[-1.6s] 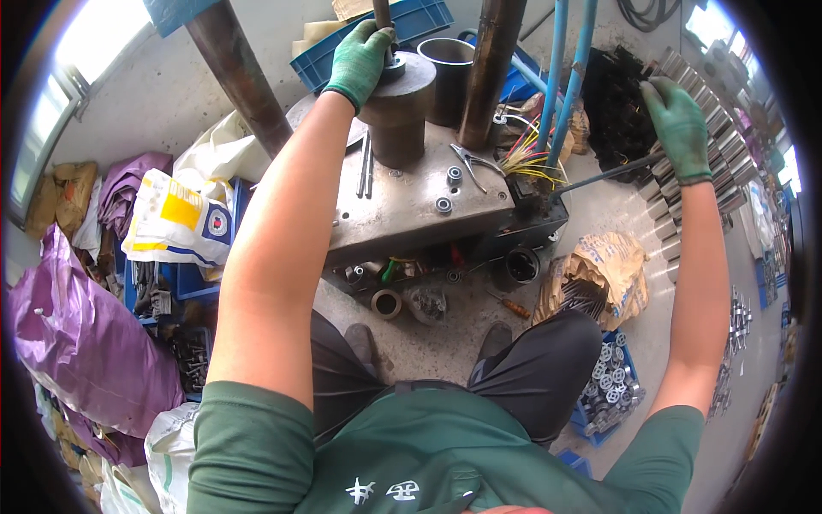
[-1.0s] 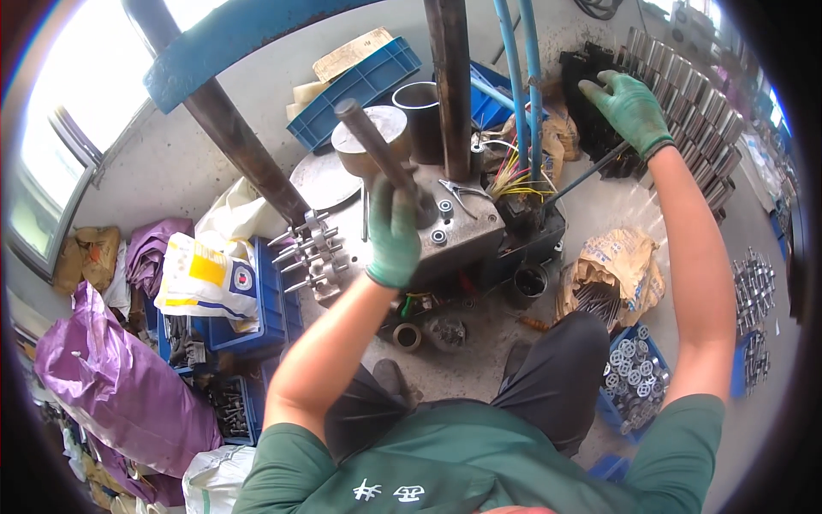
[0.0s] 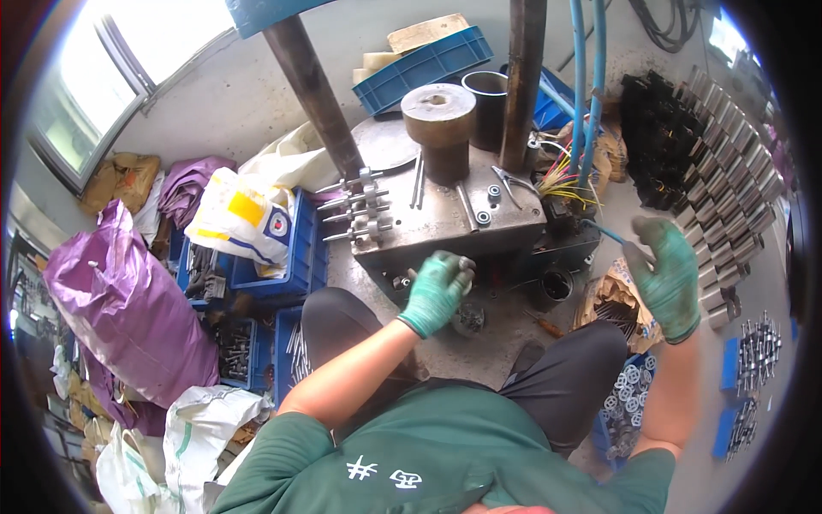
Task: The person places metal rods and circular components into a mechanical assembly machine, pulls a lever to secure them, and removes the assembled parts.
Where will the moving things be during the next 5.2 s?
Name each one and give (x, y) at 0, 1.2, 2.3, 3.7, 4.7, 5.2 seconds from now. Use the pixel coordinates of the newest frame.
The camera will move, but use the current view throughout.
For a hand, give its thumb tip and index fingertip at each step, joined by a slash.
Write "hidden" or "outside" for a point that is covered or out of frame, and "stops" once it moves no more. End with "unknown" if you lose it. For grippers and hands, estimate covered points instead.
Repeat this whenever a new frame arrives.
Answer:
assembled shaft with rotor: (462, 272) (358, 217) stops
thin steel shaft: (423, 180) (423, 180) (445, 245) (478, 239) (495, 199) (514, 193)
small ball bearing: (495, 191) (495, 191) (519, 187) (486, 213) (514, 182) hidden
left hand: (465, 268)/(466, 267) (438, 235)/(433, 205) (448, 267)/(454, 256) (475, 277)/(483, 257) (457, 252)/(456, 231) (338, 232)/(339, 209)
right hand: (626, 248)/(635, 225) (508, 204)/(504, 191) (526, 188)/(521, 182) (501, 204)/(487, 204) (524, 180)/(516, 163) (511, 190)/(508, 181)

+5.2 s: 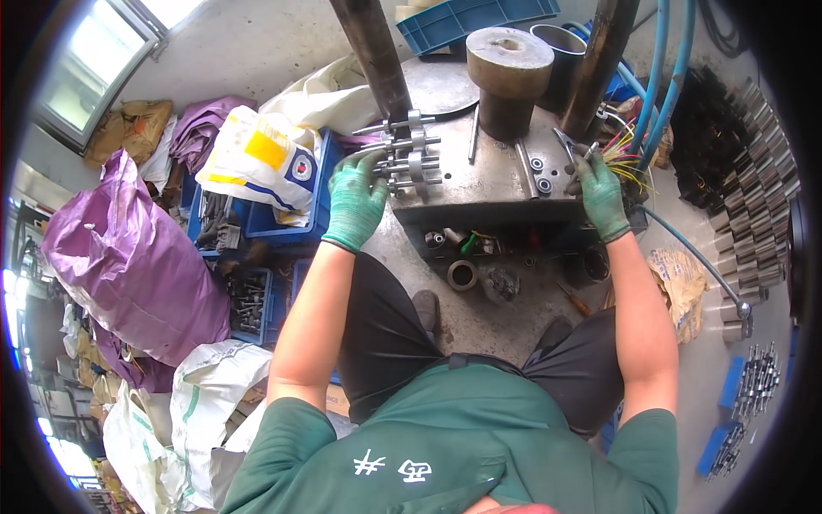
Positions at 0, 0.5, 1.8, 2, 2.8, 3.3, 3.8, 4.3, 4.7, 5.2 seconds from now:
thin steel shaft: (582, 164) (684, 265) hidden hidden hidden (572, 444) (681, 386) (564, 229) (543, 229) (547, 230)
small ball bearing: hidden hidden hidden hidden hidden hidden hidden (563, 235) (547, 236) (546, 218)
round perforated metal rotor: hidden hidden (610, 446) (611, 445) (594, 438) (582, 433) (699, 350) (567, 184) (544, 67) (513, 40)
left hand: (378, 181)/(382, 154) (357, 183)/(365, 173) (390, 151)/(384, 130) (391, 153)/(383, 132) (416, 185)/(420, 166) (518, 289)/(539, 277) (545, 316)/(560, 303) (571, 265)/(578, 259) (561, 261)/(566, 264) (561, 241)/(566, 244)
right hand: (577, 161)/(573, 150) (676, 271)/(670, 261) (609, 454)/(611, 455) (611, 455)/(611, 453) (610, 430)/(608, 444) (600, 431)/(586, 430) (704, 365)/(700, 334) (560, 199)/(576, 167) (544, 81)/(562, 58) (517, 51)/(520, 28)

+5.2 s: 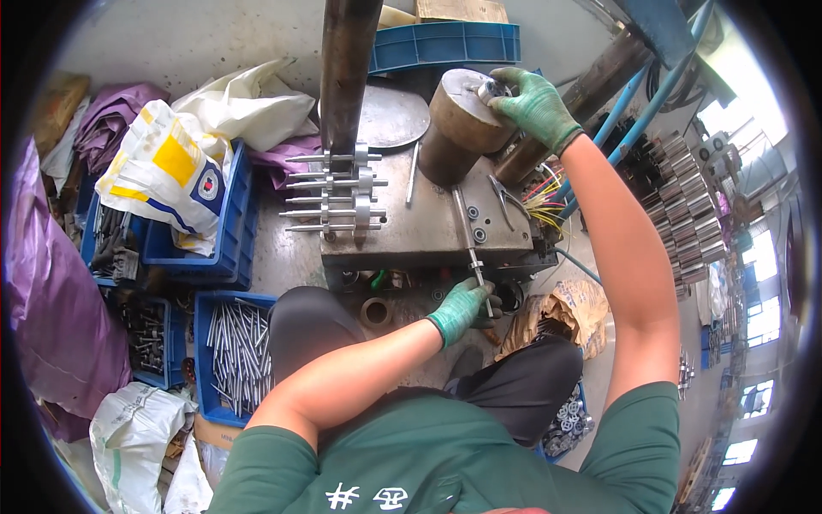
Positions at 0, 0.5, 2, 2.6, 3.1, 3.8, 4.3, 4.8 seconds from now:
press lever with ball knob: (581, 266) (581, 266) (581, 266) (603, 262) (582, 277) (571, 299) (581, 298) (579, 301)
steel pressing tube: (462, 216) (462, 216) outside outside outside (502, 4) (498, 15) (490, 21)
thin steel shaft: (479, 278) (474, 278) (462, 60) (472, 69) (481, 55) (492, 56) stops
small ball bearing: (477, 265) (471, 256) (459, 43) (479, 46) (484, 40) (496, 45) stops
left hand: (489, 286)/(492, 287) (478, 274)/(478, 269) (466, 44)/(462, 27) (487, 50)/(483, 38) (492, 52)/(487, 34) (501, 61)/(497, 37) stops
right hand: (486, 100)/(493, 76) (530, 114)/(531, 94) (666, 214)/(693, 195) (662, 248)/(666, 235) (625, 331)/(620, 307) (592, 368)/(593, 367) (608, 357)/(606, 352) (607, 364)/(601, 359)

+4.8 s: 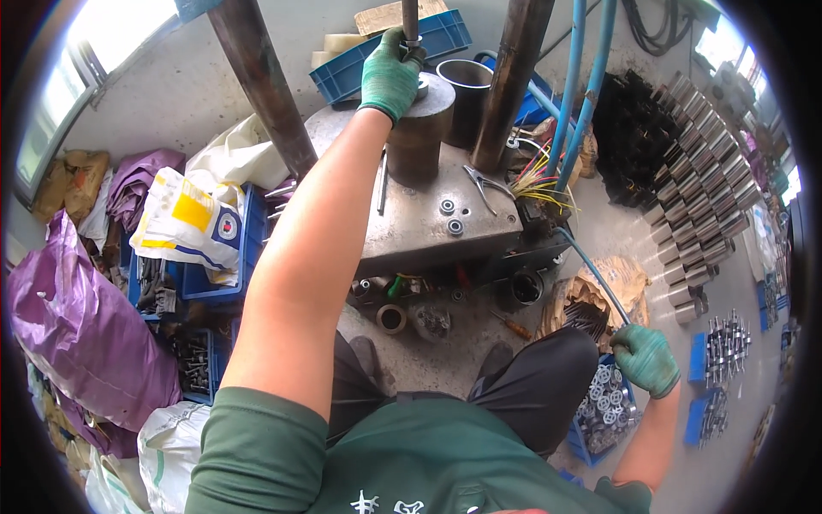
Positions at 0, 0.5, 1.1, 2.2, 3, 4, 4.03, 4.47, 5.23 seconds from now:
press lever with ball knob: (598, 279) (625, 214) (594, 280) (604, 277) (613, 261) (629, 218) (629, 221) (628, 243) (622, 255)
steel pressing tube: (410, 19) (413, 12) (410, 12) (402, 16) (406, 14) (444, 193) (444, 202) (435, 216) (438, 213)
thin steel shaft: (414, 57) (413, 58) (413, 60) (412, 73) (417, 75) (467, 283) (467, 285) (453, 279) (315, 267)
small ball bearing: (412, 45) hidden hidden hidden hidden (463, 256) (463, 258) hidden hidden
round perforated metal rotor: (420, 89) (420, 89) (420, 89) (420, 89) (422, 88) (470, 290) (470, 291) (457, 284) (335, 260)
left hand: (421, 53)/(412, 36) (423, 48)/(399, 39) (409, 38)/(415, 39) (400, 53)/(412, 51) (411, 51)/(418, 53) (452, 224)/(466, 239) (450, 228)/(465, 244) (444, 240)/(459, 255) (298, 256)/(313, 247)
right hand: (623, 347)/(616, 341) (678, 151)/(679, 138) (605, 358)/(609, 352) (625, 334)/(621, 322) (652, 281)/(655, 269) (669, 157)/(671, 157) (670, 162)/(672, 162) (674, 215)/(676, 210) (667, 253)/(670, 244)

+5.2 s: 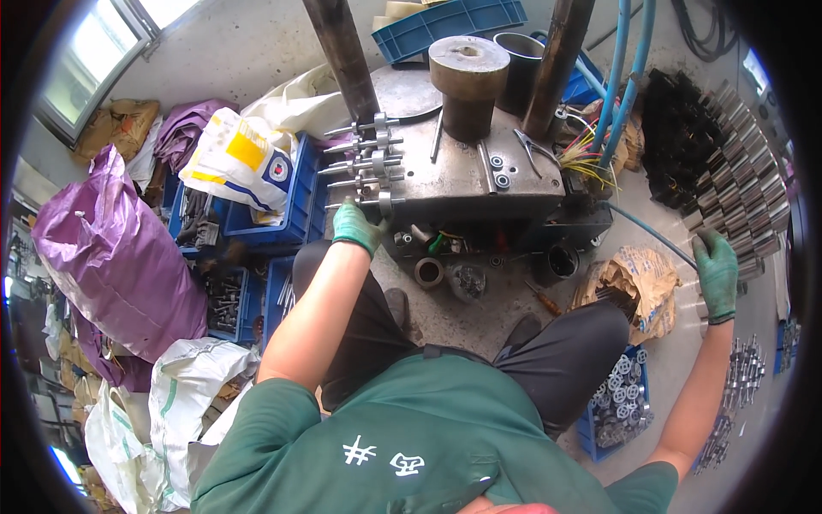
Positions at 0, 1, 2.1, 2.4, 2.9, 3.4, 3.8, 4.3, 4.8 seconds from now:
thin steel shaft: (437, 135) (442, 132) (463, 187) (472, 187) (511, 205) (511, 209) (510, 197) (576, 195) hidden
small ball bearing: (501, 181) (501, 181) hidden hidden (523, 172) (520, 183) (516, 183) hidden hidden
left hand: (349, 197)/(364, 190) (463, 178)/(452, 163) (466, 207)/(464, 192) (481, 218)/(485, 196) (505, 250)/(509, 233) (508, 247)/(512, 230) (503, 237)/(507, 220) (495, 240)/(500, 225) (470, 295)/(486, 282)
right hand: (700, 240)/(703, 233) (525, 193)/(520, 181) (509, 185)/(505, 173) (513, 200)/(517, 193) (536, 174)/(523, 170) (531, 174)/(515, 174) (523, 174)/(502, 178) (571, 179)/(564, 174) (632, 416)/(637, 412)

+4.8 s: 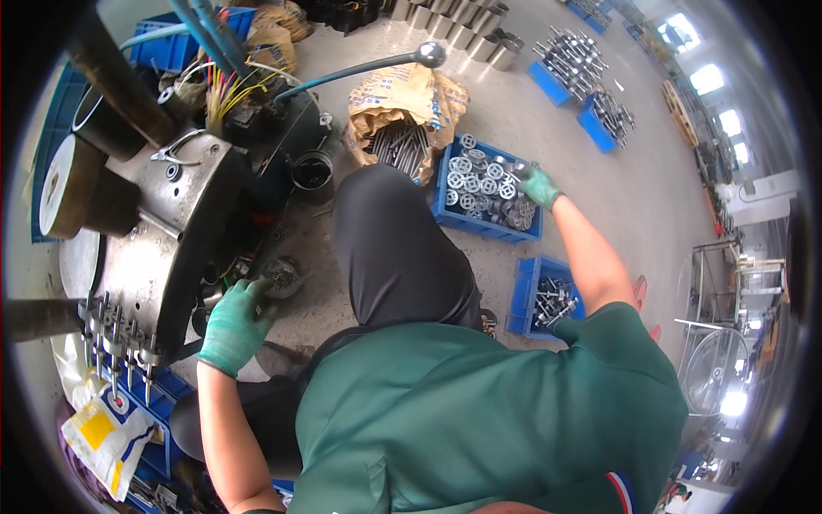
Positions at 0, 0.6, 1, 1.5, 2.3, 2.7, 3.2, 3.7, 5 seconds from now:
thin steel shaft: hidden hidden hidden (542, 221) hidden hidden hidden (206, 274) (236, 236)
small ball bearing: hidden hidden hidden hidden hidden hidden hidden (194, 271) (230, 235)
round perforated metal rotor: hidden hidden hidden (506, 210) (471, 200) (289, 201) (150, 252) (70, 208) (48, 186)
left hand: (273, 315)/(268, 289) (277, 327)/(273, 309) (279, 327)/(274, 310) (281, 325)/(273, 312) (278, 317)/(270, 301) (225, 282)/(230, 274) (520, 236)/(526, 214) (231, 282)/(228, 259) (255, 243)/(259, 236)
right hand: (517, 183)/(517, 175) (529, 213)/(528, 209) (517, 204)/(517, 205) (505, 201)/(516, 202) (471, 185)/(455, 188) (319, 259)/(279, 171) (148, 289)/(137, 251) (62, 243)/(61, 210) (160, 118)/(143, 103)

